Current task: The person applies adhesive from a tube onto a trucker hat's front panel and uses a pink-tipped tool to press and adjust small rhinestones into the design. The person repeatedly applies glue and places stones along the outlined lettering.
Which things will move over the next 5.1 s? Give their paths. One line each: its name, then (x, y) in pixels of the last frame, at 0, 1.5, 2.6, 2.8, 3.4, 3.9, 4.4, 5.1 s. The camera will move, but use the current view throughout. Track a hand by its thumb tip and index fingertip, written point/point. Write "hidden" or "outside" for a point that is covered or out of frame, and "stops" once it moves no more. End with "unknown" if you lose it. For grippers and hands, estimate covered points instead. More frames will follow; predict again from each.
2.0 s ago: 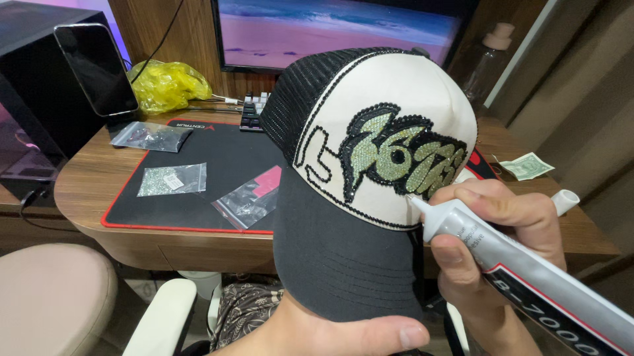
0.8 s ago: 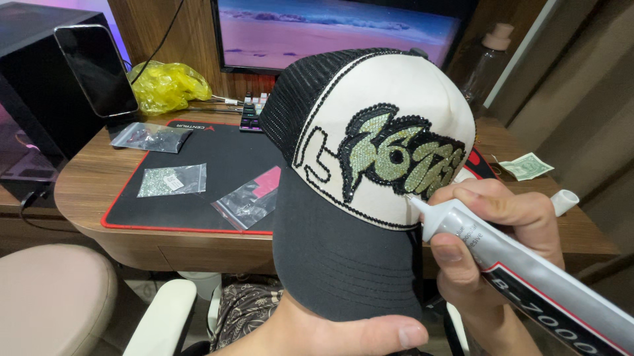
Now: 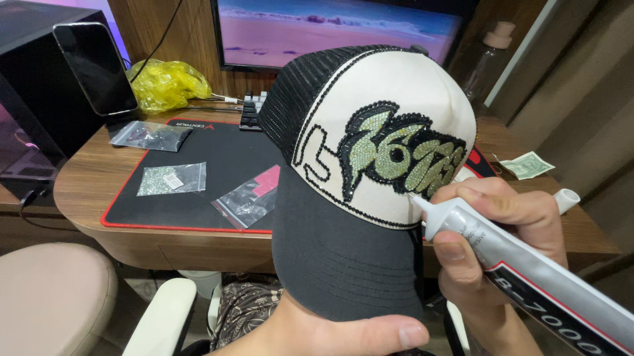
left hand: (416, 324)/(425, 194) (414, 323)/(428, 192) (415, 325)/(432, 198) (414, 327)/(435, 200) stops
right hand: (446, 232)/(478, 205) (449, 229)/(481, 202) (455, 235)/(489, 205) (455, 241)/(490, 211) (441, 240)/(475, 211) (448, 236)/(480, 208) (451, 230)/(487, 206) (452, 230)/(485, 204)

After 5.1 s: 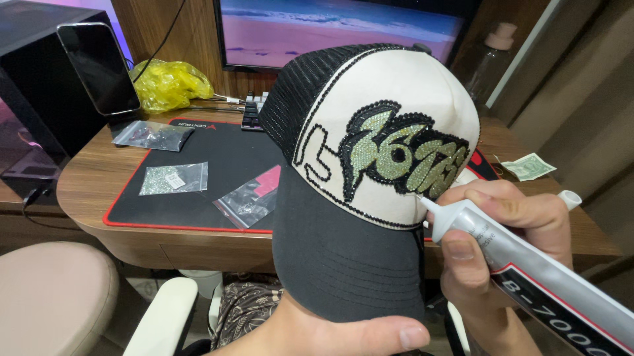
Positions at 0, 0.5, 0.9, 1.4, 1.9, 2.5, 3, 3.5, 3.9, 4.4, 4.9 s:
B-7000 glue tube: (538, 284) (538, 285) (540, 285) (542, 282) (543, 281) (544, 278) (546, 279) (594, 233) (566, 201) (536, 241) (533, 246)
left hand: (416, 325)/(433, 203) (416, 322)/(437, 190) (418, 326)/(438, 198) (414, 327)/(434, 205) (416, 325)/(431, 200) (412, 325)/(431, 203) (417, 322)/(424, 201) (377, 271)/(375, 188) (375, 254)/(364, 182) (395, 288)/(388, 191) (400, 294)/(393, 176)
right hand: (454, 230)/(487, 204) (455, 233)/(486, 203) (457, 233)/(492, 207) (459, 229)/(493, 208) (462, 226)/(492, 207) (462, 223)/(494, 204) (461, 227)/(501, 211) (588, 207)/(530, 203) (509, 169)/(526, 166) (452, 202)/(472, 184) (447, 206)/(471, 190)

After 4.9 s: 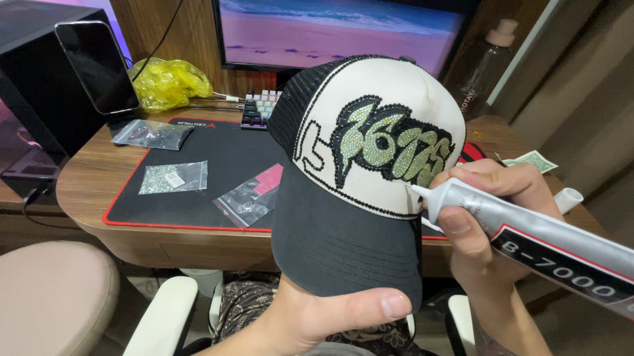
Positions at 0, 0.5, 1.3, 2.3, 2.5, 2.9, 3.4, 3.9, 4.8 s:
black and white rhinestone trucker hat: (363, 179) (362, 179) (362, 179) (292, 115) (283, 110) (282, 110) (279, 109) (275, 110) (273, 107)
B-7000 glue tube: (535, 245) (533, 242) (540, 240) (468, 133) (451, 145) (425, 156) (412, 169) (412, 178) (412, 178)
white pink-tipped rhinestone picker pen: (431, 224) (431, 224) (431, 224) (431, 224) (431, 224) (431, 224) (431, 224) (388, 199) (393, 142)
left hand: (400, 295)/(393, 175) (398, 294)/(391, 182) (398, 294)/(388, 181) (234, 137)/(262, 106) (225, 131)/(250, 95) (233, 133)/(258, 101) (250, 142)/(255, 103) (252, 144)/(250, 101) (257, 148)/(242, 105)
right hand: (448, 205)/(472, 189) (449, 203)/(474, 188) (456, 199)/(479, 189) (453, 149)/(499, 101) (460, 126)/(480, 101) (412, 165)/(426, 139) (392, 172)/(401, 157) (397, 212)/(401, 207) (373, 153)/(362, 158)

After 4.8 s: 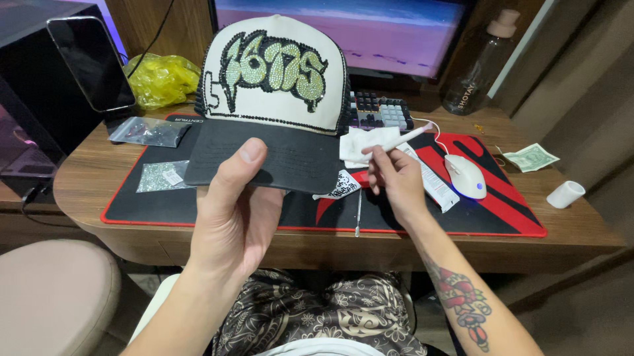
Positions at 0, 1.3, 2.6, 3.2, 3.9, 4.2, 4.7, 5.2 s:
white pink-tipped rhinestone picker pen: (398, 140) (362, 149) (372, 147) (371, 147) (347, 187) (349, 183) (352, 178) (351, 176)
left hand: (255, 147)/(239, 102) (264, 150)/(246, 97) (268, 152)/(248, 98) (270, 152)/(251, 103) (269, 149)/(249, 104) (268, 149)/(249, 107) (270, 149)/(255, 107) (270, 148)/(259, 110)
right hand: (374, 149)/(363, 154) (346, 169)/(345, 178) (351, 160)/(349, 165) (350, 160)/(347, 163) (315, 200)/(352, 170) (315, 197)/(340, 160) (327, 198)/(350, 166) (325, 203)/(351, 164)

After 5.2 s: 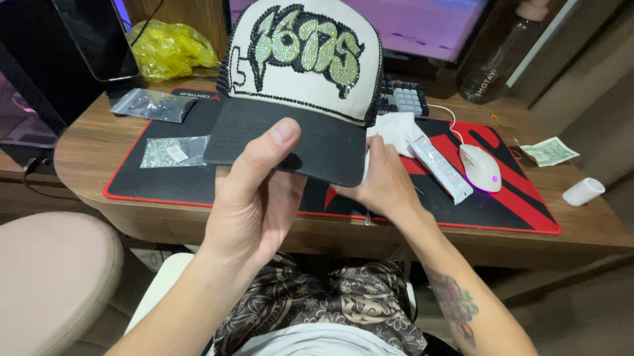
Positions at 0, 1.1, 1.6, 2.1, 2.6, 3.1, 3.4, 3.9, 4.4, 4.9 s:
black and white rhinestone trucker hat: (298, 89) (302, 94) (301, 91) (304, 94) (298, 92) (286, 89) (290, 92) (294, 92) (306, 97) (364, 146)
white pink-tipped rhinestone picker pen: (367, 163) hidden (368, 159) (386, 154) (405, 147) (390, 146) (386, 137) (380, 139) (468, 105) (562, 185)
left hand: (289, 129)/(276, 86) (291, 129)/(279, 85) (290, 129)/(278, 88) (291, 127)/(281, 94) (282, 123)/(282, 94) (268, 113)/(277, 77) (273, 116)/(266, 72) (279, 118)/(274, 68) (303, 131)/(288, 101) (361, 196)/(351, 140)
right hand: (335, 189)/(363, 150) (335, 187)/(364, 155) (333, 189)/(362, 153) (329, 189)/(348, 143) (383, 137)/(388, 122) (362, 152)/(363, 148) (365, 152)/(363, 153) (361, 157)/(359, 162) (424, 121)/(421, 123) (473, 158)/(476, 152)

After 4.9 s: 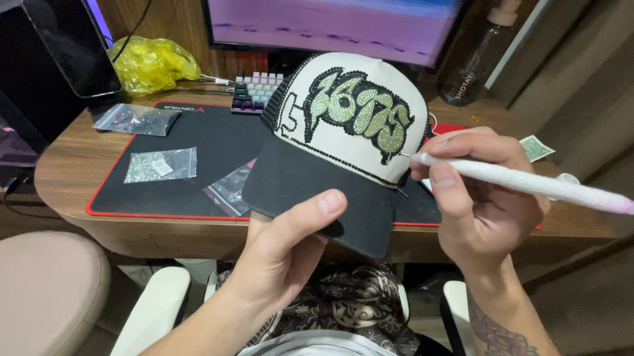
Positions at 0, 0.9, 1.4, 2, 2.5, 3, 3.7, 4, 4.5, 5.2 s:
black and white rhinestone trucker hat: (337, 152) (343, 159) (342, 159) (341, 160) (341, 161) (342, 159) (348, 163) (268, 109) (255, 107) (262, 110)
white pink-tipped rhinestone picker pen: (520, 181) (512, 215) (511, 216) (505, 214) (499, 211) (513, 196) (523, 161) (435, 128) (372, 141) (370, 140)
left hand: (336, 200)/(325, 147) (384, 254)/(385, 172) (385, 253)/(386, 174) (387, 253)/(388, 176) (384, 251)/(373, 173) (384, 245)/(382, 169) (323, 188)/(337, 184) (235, 132)/(252, 102) (224, 127)/(239, 103) (235, 130)/(253, 124)
right hand: (440, 159)/(443, 153) (419, 176)/(423, 165) (420, 175)/(423, 164) (415, 174)/(418, 164) (411, 173)/(410, 164) (426, 168)/(429, 161) (458, 149)/(460, 141) (387, 133)/(386, 132) (352, 151)/(351, 154) (350, 153)/(349, 158)

